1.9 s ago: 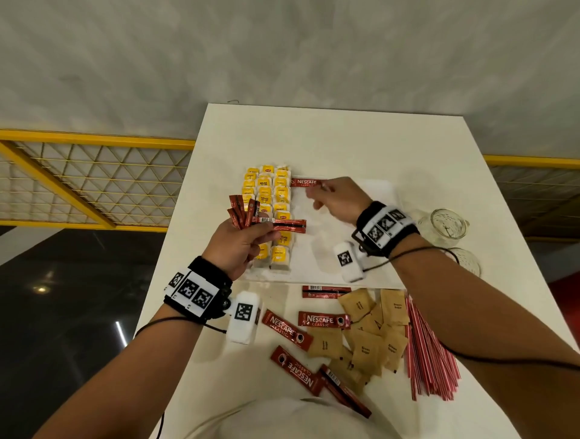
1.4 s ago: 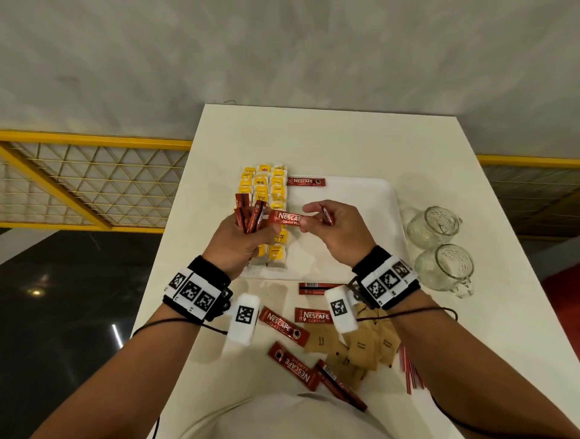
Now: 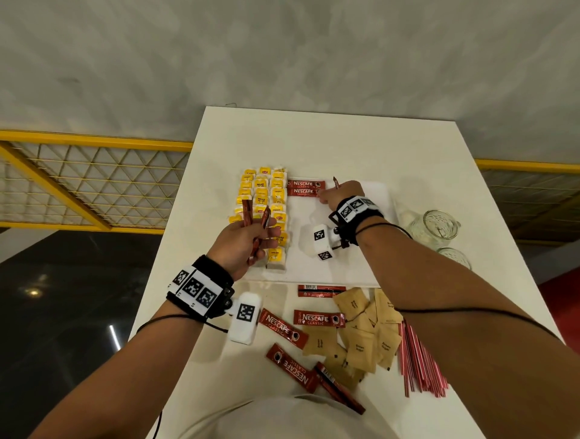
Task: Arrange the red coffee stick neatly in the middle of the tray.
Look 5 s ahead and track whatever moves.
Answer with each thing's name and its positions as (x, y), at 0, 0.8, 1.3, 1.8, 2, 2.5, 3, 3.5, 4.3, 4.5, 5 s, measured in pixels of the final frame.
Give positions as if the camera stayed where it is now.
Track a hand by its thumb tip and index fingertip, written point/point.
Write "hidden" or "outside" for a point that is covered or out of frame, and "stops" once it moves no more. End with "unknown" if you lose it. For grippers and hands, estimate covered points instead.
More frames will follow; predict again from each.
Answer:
red Nescafe coffee stick: (336, 184) (308, 236) (301, 235) (299, 225) (302, 214) (306, 200) stops
red Nescafe coffee stick: hidden (267, 214) (270, 217) (272, 213) (272, 214) (274, 218) (271, 220) (289, 226) (298, 240) (296, 248) (300, 218)
left hand: (265, 232)/(275, 222) (285, 220)/(282, 213) (287, 218)/(283, 228) (281, 222)/(281, 228) (282, 227)/(282, 229) (276, 234)/(279, 228) (270, 237)/(276, 229) (284, 235)/(286, 241) (285, 243)/(288, 246) (298, 241)/(293, 239) (280, 223)/(282, 229)
right hand: (317, 195)/(327, 200) (301, 231)/(287, 231) (304, 231)/(298, 235) (315, 225)/(312, 225) (324, 213)/(319, 215) (320, 200)/(323, 210) (318, 197)/(322, 211) (297, 203)/(291, 221) (314, 225)/(307, 221) (300, 224)/(297, 216) (319, 214)/(314, 214)

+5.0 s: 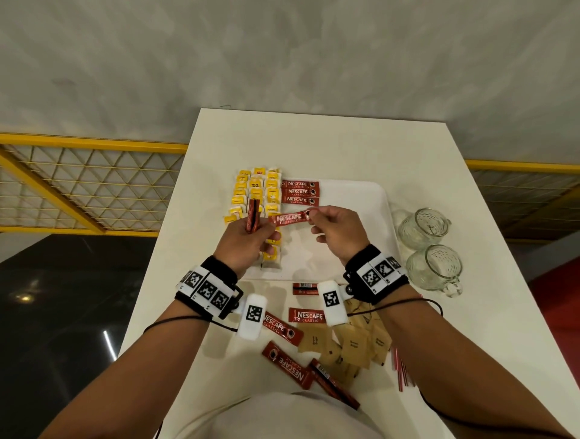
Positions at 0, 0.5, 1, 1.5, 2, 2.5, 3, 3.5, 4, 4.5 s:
red Nescafe coffee stick: (294, 217) (300, 212) (300, 207) stops
red Nescafe coffee stick: hidden hidden hidden hidden (280, 238) (288, 236) (302, 213) stops
red Nescafe coffee stick: (253, 215) (251, 218) (251, 219) (257, 228) (258, 226) (266, 229) (255, 220) (256, 225) (264, 227) (273, 245)
left hand: (274, 222)/(276, 227) (270, 231)/(273, 234) (270, 233)/(274, 234) (271, 240)/(277, 230) (280, 242)/(281, 246) (274, 240)/(276, 234) (261, 229)/(266, 227) (262, 235)/(267, 233) (265, 236)/(270, 234) (275, 252)/(292, 244)
right hand: (312, 213)/(308, 213) (316, 212)/(316, 219) (316, 206)/(317, 217) (314, 196)/(319, 217) (284, 225)/(288, 243) (305, 233)/(299, 226) (324, 213)/(323, 213) (313, 212)/(314, 214) (311, 204)/(325, 213) (287, 239)/(283, 239)

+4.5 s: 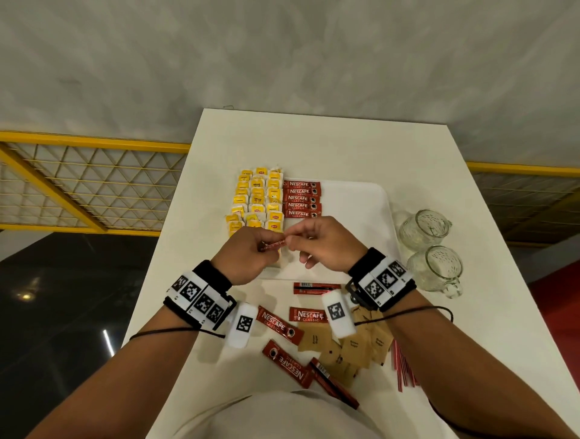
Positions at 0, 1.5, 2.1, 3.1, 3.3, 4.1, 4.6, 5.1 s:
red Nescafe coffee stick: (275, 243) (301, 223) stops
red Nescafe coffee stick: (317, 288) (317, 288) (317, 288) (311, 292) (310, 293) (308, 312) (322, 352) (321, 316)
red Nescafe coffee stick: (333, 383) (333, 383) (333, 383) (333, 383) (333, 383) (333, 383) (332, 385) (323, 346)
red Nescafe coffee stick: (287, 364) (287, 364) (287, 364) (287, 364) (287, 364) (281, 346) hidden hidden
red Nescafe coffee stick: (313, 314) (313, 314) (313, 314) (293, 279) (286, 274) hidden hidden hidden
red Nescafe coffee stick: (279, 325) (279, 325) (280, 326) (282, 269) hidden hidden hidden hidden
left hand: (277, 251)/(293, 243) (281, 290)/(273, 291) (278, 304)/(279, 289) (304, 271)/(299, 278) (296, 265)/(297, 276) (267, 347)/(274, 345) (283, 325)/(276, 331) (287, 321)/(284, 320)
right hand: (288, 238)/(284, 238) (319, 225)/(320, 231) (306, 224)/(314, 229) (297, 282)/(301, 292) (306, 283)/(303, 278) (310, 309)/(317, 305) (313, 368)/(335, 357) (305, 325)/(334, 334)

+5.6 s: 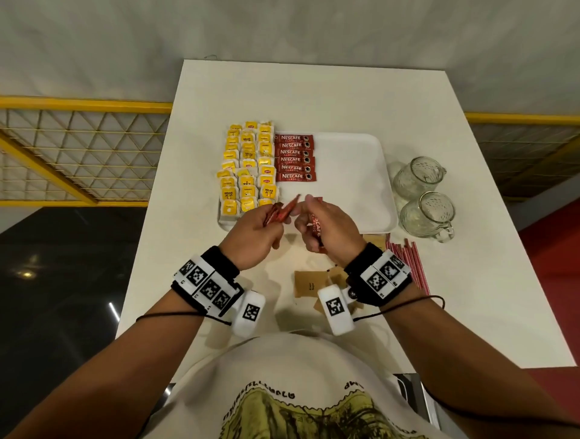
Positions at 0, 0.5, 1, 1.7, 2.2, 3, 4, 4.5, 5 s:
red Nescafe coffee stick: (314, 224) (309, 208) (289, 215) (296, 215) (308, 183) (296, 184) stops
left hand: (280, 229)/(286, 225) (296, 218)/(278, 217) (277, 197)/(259, 201) (287, 226)/(272, 217) (263, 186)/(263, 194) (258, 203)/(269, 200) (277, 216)/(278, 212) (267, 194)/(267, 196) (275, 198)/(272, 195)
right hand: (305, 198)/(294, 218) (316, 185)/(294, 193) (299, 226)/(295, 227) (310, 202)/(306, 207) (332, 183)/(328, 192) (310, 177)/(320, 195) (293, 194)/(289, 190) (294, 211)/(291, 212) (306, 204)/(304, 205)

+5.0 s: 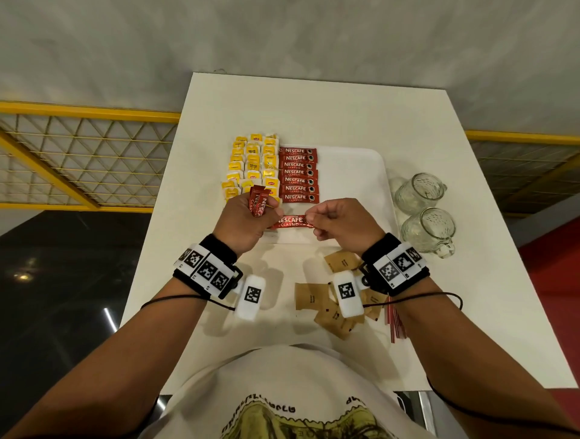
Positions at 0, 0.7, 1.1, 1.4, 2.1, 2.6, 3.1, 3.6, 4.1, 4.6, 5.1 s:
red Nescafe coffee stick: (293, 221) (301, 207) stops
red Nescafe coffee stick: hidden hidden hidden (281, 216) (288, 219) (296, 218) stops
red Nescafe coffee stick: hidden hidden hidden hidden hidden hidden hidden (271, 222) (291, 229) (283, 219) (296, 219)
red Nescafe coffee stick: hidden hidden hidden hidden hidden hidden hidden (258, 221) (270, 227) (265, 212) (266, 216)
left hand: (279, 210)/(275, 207) (266, 219)/(269, 214) (267, 221)/(275, 215) (276, 221)/(279, 220) (292, 220)/(290, 219) (280, 213)/(279, 219) (277, 218)/(277, 226) (275, 225)/(278, 221) (286, 235)/(285, 238) (284, 221)/(283, 219) (276, 220)/(277, 228)
right hand: (309, 216)/(306, 217) (308, 202)/(318, 216) (306, 194)/(321, 216) (290, 193)/(289, 202) (291, 224)/(296, 227) (313, 214)/(308, 216) (322, 218)/(323, 227) (313, 206)/(325, 228) (301, 219)/(301, 220) (288, 233)/(289, 235) (318, 217)/(315, 219)

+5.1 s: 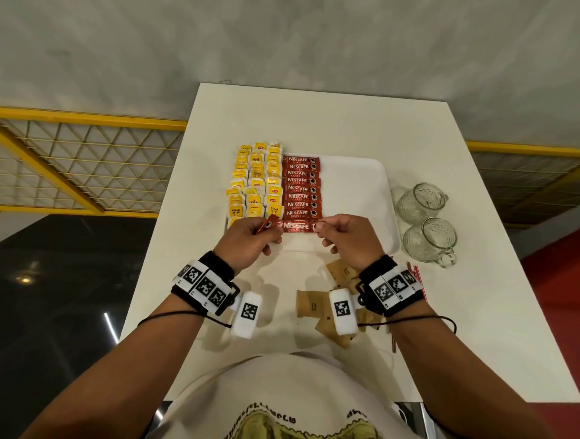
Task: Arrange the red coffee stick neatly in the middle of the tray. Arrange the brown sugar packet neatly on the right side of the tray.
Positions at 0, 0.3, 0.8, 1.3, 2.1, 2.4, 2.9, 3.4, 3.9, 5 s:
red Nescafe coffee stick: (298, 226) (306, 237) (301, 232) (301, 232) (302, 233) (302, 233) (302, 233) (302, 233) hidden hidden
red Nescafe coffee stick: (269, 223) (265, 221) (274, 229) (299, 228) (300, 243) (303, 243) (303, 243) (303, 243) hidden hidden
bunch of brown sugar packets: (330, 295) (330, 295) (330, 295) (330, 295) (330, 295) (330, 295) (338, 286) (334, 286) (321, 263) (329, 226)
left hand: (278, 227)/(280, 235) (260, 230)/(270, 230) (273, 236)/(275, 241) (282, 230)/(283, 241) (276, 239)/(274, 252) (301, 271)/(299, 262) (318, 317)/(322, 290) (295, 283)/(294, 281) (312, 237)/(326, 244) (315, 229)/(308, 229)
right hand: (320, 225)/(317, 226) (322, 232)/(323, 239) (315, 220)/(327, 232) (320, 223)/(316, 224) (313, 238)/(325, 243) (334, 245)/(340, 236) (353, 318)/(341, 283) (333, 301)/(339, 295) (319, 262)/(321, 251) (321, 236)/(321, 229)

